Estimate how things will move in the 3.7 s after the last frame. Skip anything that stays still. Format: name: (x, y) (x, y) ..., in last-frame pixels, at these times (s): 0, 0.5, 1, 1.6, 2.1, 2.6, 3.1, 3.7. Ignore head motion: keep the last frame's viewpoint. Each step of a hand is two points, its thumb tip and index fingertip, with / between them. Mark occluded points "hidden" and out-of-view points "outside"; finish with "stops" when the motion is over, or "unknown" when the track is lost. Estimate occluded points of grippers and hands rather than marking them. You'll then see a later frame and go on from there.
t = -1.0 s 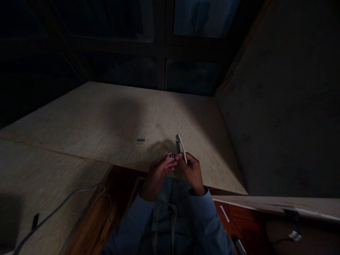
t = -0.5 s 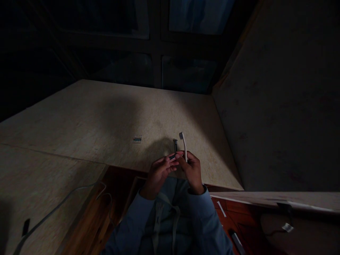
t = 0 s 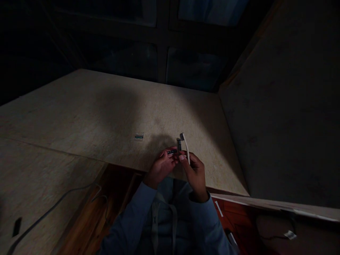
white toothbrush: (188, 154) (174, 159) (181, 157) (182, 157) (182, 157) (184, 156) (188, 155) (200, 157)
right hand: (181, 157)/(178, 155) (176, 163)/(172, 171) (182, 162)/(178, 167) (184, 162)/(178, 165) (184, 162)/(179, 165) (186, 162)/(181, 163) (188, 161)/(183, 163) (200, 160)/(195, 164)

